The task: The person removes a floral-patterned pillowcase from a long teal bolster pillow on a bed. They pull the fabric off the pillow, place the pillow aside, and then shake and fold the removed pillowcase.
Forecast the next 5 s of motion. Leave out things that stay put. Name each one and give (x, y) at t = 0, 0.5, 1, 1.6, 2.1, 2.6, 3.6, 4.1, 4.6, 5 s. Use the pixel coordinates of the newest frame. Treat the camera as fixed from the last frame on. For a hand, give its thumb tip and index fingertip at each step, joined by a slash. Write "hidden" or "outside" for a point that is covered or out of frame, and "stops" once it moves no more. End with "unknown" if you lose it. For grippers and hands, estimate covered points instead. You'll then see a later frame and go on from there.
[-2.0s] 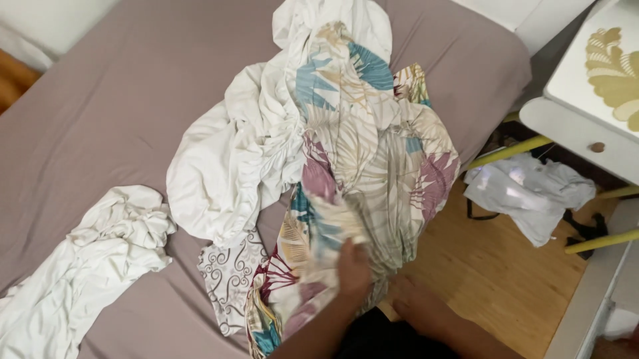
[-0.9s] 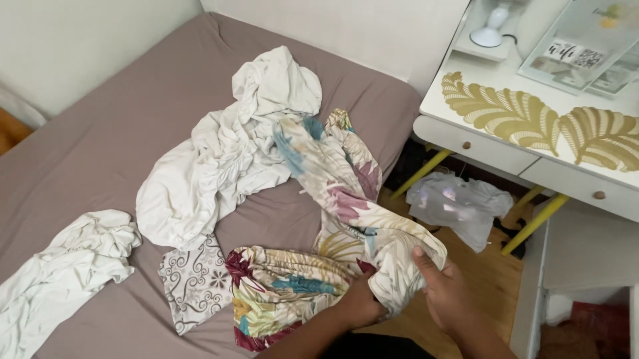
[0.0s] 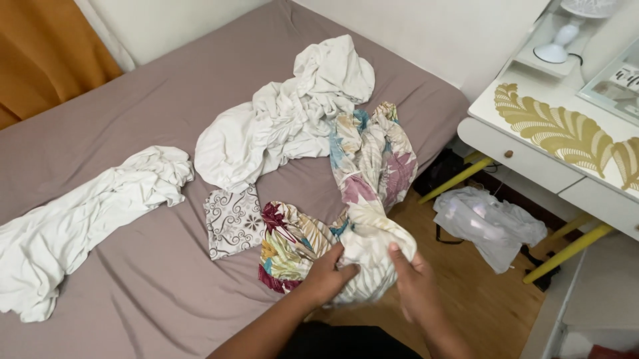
floral-patterned cloth: (359, 224) (331, 213) (311, 206) (289, 191) (292, 190) (304, 181) (275, 173) (301, 178) (306, 181) (295, 161)
left hand: (357, 268)/(353, 253) (337, 264)/(342, 242) (284, 294)/(287, 280) (248, 236)/(259, 231) (208, 177)/(218, 165) (275, 239)/(285, 204) (192, 144)/(208, 142) (233, 203)/(235, 196) (237, 228)/(238, 223) (257, 203)/(258, 193)
right hand: (391, 248)/(380, 246) (337, 289)/(338, 259) (309, 225)/(306, 214) (271, 262)/(277, 235) (296, 237)/(305, 224) (281, 218)/(279, 216) (294, 214)/(299, 209) (304, 171)/(305, 168) (285, 214)/(289, 210) (275, 202)/(281, 195)

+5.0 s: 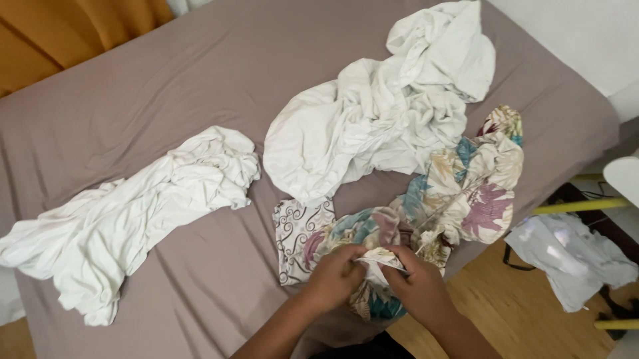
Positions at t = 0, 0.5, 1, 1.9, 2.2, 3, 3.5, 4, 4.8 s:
floral-patterned cloth: (419, 219) (428, 242) (434, 244) (446, 244) (445, 256) (448, 252) (449, 249) (452, 264) (413, 219)
left hand: (364, 267)/(365, 250) (354, 262)/(352, 259) (414, 281)/(419, 273) (417, 310)/(415, 303) (384, 239)/(390, 237) (380, 252)/(377, 255) (393, 297)/(437, 280) (351, 218)/(347, 207) (361, 274)/(346, 267)
right hand: (383, 266)/(389, 255) (482, 241)/(483, 232) (421, 292)/(415, 267) (462, 311)/(459, 313) (533, 291)/(520, 295) (485, 307)/(482, 282) (436, 303)/(436, 287) outside (371, 324)/(370, 327)

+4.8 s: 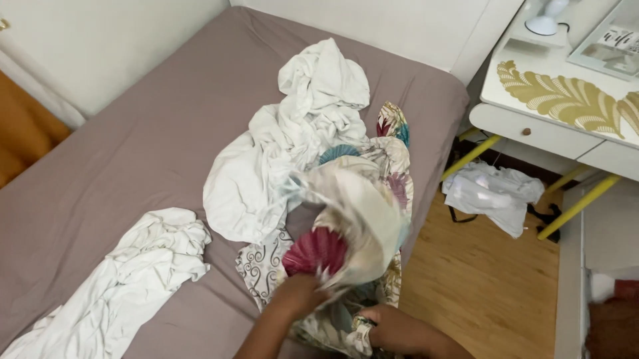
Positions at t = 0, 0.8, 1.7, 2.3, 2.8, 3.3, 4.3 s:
floral-patterned cloth: (354, 224) (330, 241) (332, 243) (354, 214) (333, 248) (325, 246) (309, 269)
left hand: (333, 295)/(318, 295) (188, 281)/(182, 280) (206, 316)/(205, 306) (326, 315)/(330, 292) (161, 350)/(143, 342) (178, 318)/(183, 305) outside
right hand: (357, 338)/(358, 341) (366, 339)/(354, 324) (387, 275)/(378, 263) (345, 291)/(320, 289) (370, 255)/(357, 243) (363, 244)/(352, 243) (310, 240)/(326, 243)

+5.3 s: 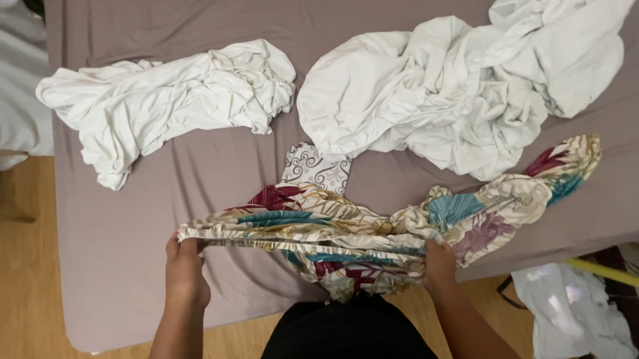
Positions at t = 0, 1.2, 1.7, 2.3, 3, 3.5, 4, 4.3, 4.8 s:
floral-patterned cloth: (359, 239) (383, 230) (373, 225) (383, 219) (388, 208) (399, 207) (405, 202) (405, 205) (394, 209)
left hand: (190, 235)/(189, 229) (188, 175)/(184, 160) (170, 190)/(162, 176) (175, 210)/(175, 214) (211, 208)/(207, 213) (329, 197)/(328, 197) (361, 217)/(358, 203) (357, 230)/(350, 226) (335, 235)/(332, 230)
right hand: (429, 242)/(433, 243) (380, 287)/(374, 281) (410, 262)/(408, 253) (404, 245)/(403, 241) (409, 224)/(408, 217) (409, 221)/(409, 217) (414, 214)/(409, 207) (415, 214)/(412, 208) (398, 230)/(403, 227)

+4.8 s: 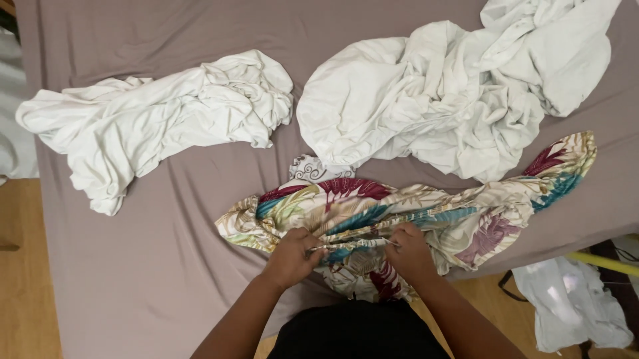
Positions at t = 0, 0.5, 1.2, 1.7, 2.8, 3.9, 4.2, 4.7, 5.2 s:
floral-patterned cloth: (384, 224) (370, 240) (363, 249) (357, 258) (365, 252) (342, 232) (342, 243) (340, 251) (334, 249)
left hand: (323, 253)/(320, 247) (297, 273)/(296, 264) (249, 234)/(248, 240) (235, 250)/(234, 256) (215, 233)/(222, 239) (309, 278)/(305, 244) (329, 283)/(341, 256) (259, 261)/(266, 254) (237, 234)/(244, 217)
right hand: (389, 246)/(394, 242) (371, 265)/(367, 254) (360, 290)/(361, 271) (360, 265)/(359, 251) (475, 220)/(478, 221) (356, 273)/(348, 264) (350, 295)/(338, 274) (432, 247)/(440, 231) (469, 224)/(465, 210)

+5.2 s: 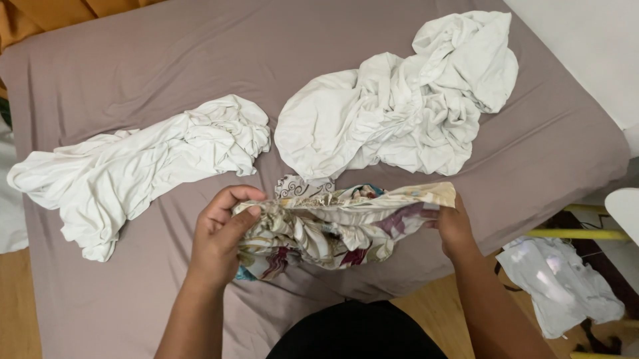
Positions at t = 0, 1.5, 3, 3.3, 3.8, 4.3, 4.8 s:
floral-patterned cloth: (334, 229) (335, 237) (340, 235) (335, 236) (324, 236) (323, 251) (320, 260)
left hand: (256, 209)/(260, 196) (308, 218)/(314, 210) (277, 218)/(283, 219) (250, 206)/(247, 200) (278, 243)/(278, 233) (319, 264)/(323, 253) (326, 281)/(325, 261)
right hand: (444, 197)/(439, 188) (385, 245)/(380, 237) (483, 200)/(482, 179) (461, 213)/(455, 197) (434, 224)/(427, 214) (447, 250)/(440, 229) (452, 286)/(440, 264)

